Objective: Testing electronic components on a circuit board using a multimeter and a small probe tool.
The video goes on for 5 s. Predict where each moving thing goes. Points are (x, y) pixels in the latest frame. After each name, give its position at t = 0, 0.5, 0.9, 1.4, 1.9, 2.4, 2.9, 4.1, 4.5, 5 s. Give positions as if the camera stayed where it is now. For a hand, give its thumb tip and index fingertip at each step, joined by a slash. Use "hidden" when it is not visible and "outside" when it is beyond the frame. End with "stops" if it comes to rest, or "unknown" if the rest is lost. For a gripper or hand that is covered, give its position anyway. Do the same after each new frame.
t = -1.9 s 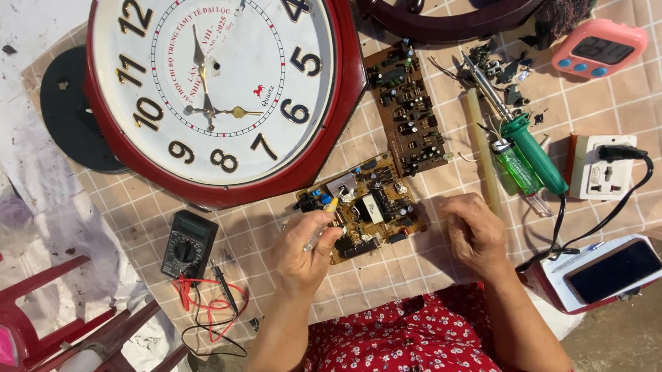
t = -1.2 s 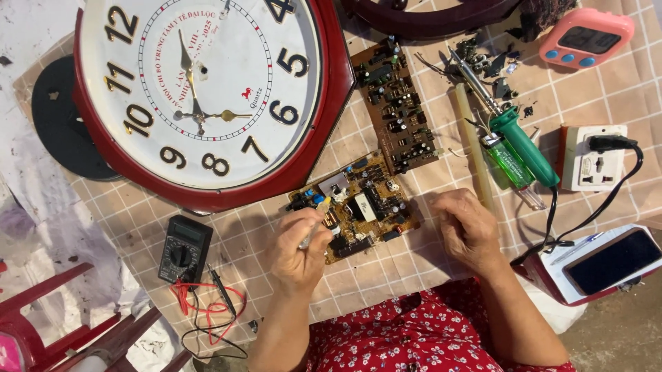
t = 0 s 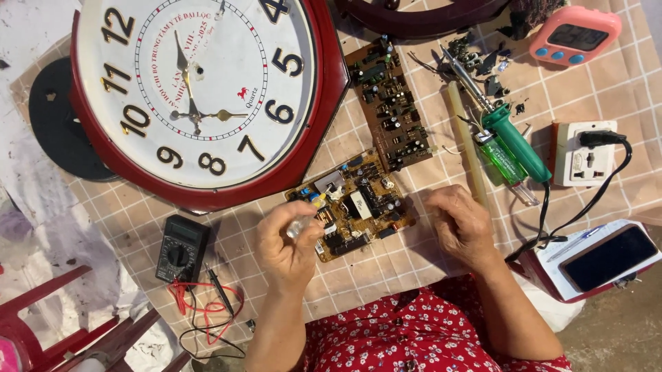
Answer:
clear-handled tester screwdriver with yellow tip: (305, 218) (306, 216) (301, 218) (265, 282) (293, 284) (266, 302) (376, 272) (417, 265) (406, 274) (353, 294)
left hand: (315, 225)/(300, 216) (319, 222)/(301, 214) (303, 228)/(290, 222) (267, 289)/(264, 274) (308, 290)/(297, 282) (272, 303)/(264, 300) (271, 239)/(262, 229) (275, 217)/(277, 214) stops
right hand: (437, 206)/(428, 207) (435, 205)/(426, 206) (436, 206)/(427, 208) (437, 203)/(426, 204) (434, 205)/(425, 209) (340, 282)/(327, 283) (363, 278)/(362, 264) (407, 268)/(412, 251) (392, 277)/(398, 261) (341, 292)/(338, 283)

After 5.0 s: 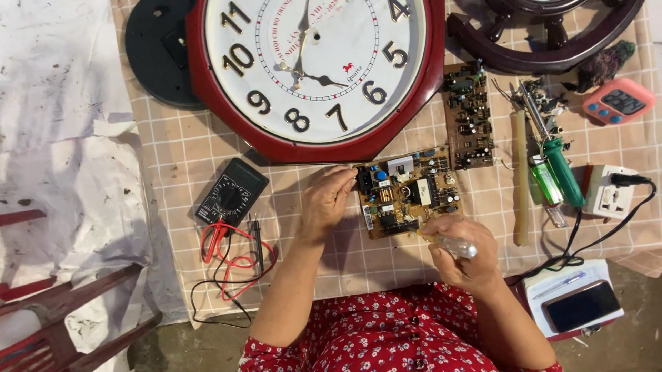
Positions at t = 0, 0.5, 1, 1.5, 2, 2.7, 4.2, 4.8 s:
clear-handled tester screwdriver with yellow tip: (450, 244) (438, 234) (398, 202) (388, 197) (368, 187) (360, 182) (353, 191) (353, 191)
left hand: (353, 182)/(356, 176) (351, 182)/(354, 179) (350, 183)/(352, 179) (351, 182)/(359, 179) (349, 184)/(347, 165) (351, 185)/(346, 171) (345, 186)/(337, 180) (354, 192)/(346, 180)
right hand: (433, 243)/(439, 231) (420, 235)/(424, 231) (387, 203)/(381, 191) (374, 199)/(370, 186) (359, 190)/(353, 179) (352, 185)/(352, 178) (354, 195)/(341, 185) (345, 200)/(352, 186)

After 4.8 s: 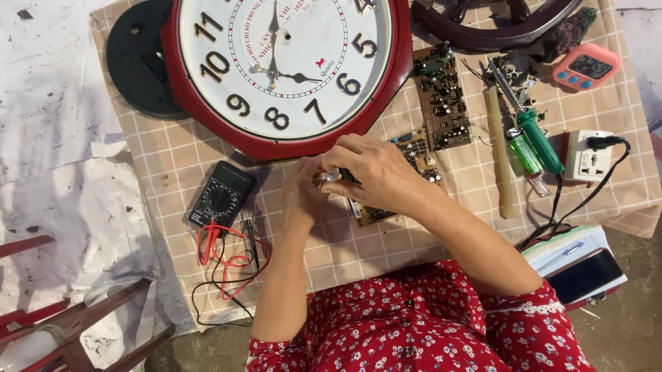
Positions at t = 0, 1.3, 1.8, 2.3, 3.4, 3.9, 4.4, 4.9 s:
clear-handled tester screwdriver with yellow tip: (330, 176) (331, 175) (327, 176) (325, 180) (326, 177) (329, 174) (328, 178) (327, 159)
left hand: (339, 180)/(330, 169) (336, 179)/(339, 165) (334, 179)/(335, 172) (335, 178)/(336, 173) (339, 174)/(336, 169) (342, 173)/(340, 169) (336, 178)/(330, 172) (338, 159)/(341, 149)
right hand: (324, 185)/(328, 170) (326, 180)/(323, 167) (328, 178)/(321, 167) (330, 182)/(321, 173) (325, 178)/(318, 171) (325, 180)/(331, 165) (330, 185)/(323, 168) (427, 186)/(423, 173)

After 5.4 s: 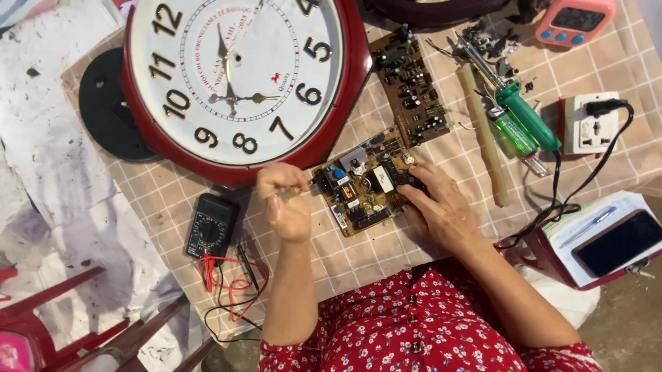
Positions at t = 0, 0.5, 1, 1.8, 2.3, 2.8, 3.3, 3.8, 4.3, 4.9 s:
left hand: (267, 199)/(287, 188) (263, 201)/(280, 189) (260, 202)/(268, 189) (271, 211)/(287, 193) (267, 208)/(283, 191) (267, 203)/(277, 189) (267, 205)/(272, 189) (259, 208)/(267, 189) (262, 203)/(281, 186) (261, 202)/(279, 186)

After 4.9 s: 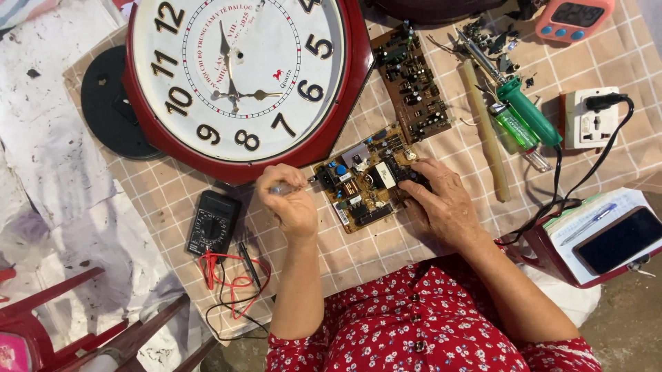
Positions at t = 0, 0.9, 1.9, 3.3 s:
left hand: (265, 199)/(283, 183) (263, 194)/(279, 180) (257, 199)/(275, 186) (278, 185)/(305, 203)

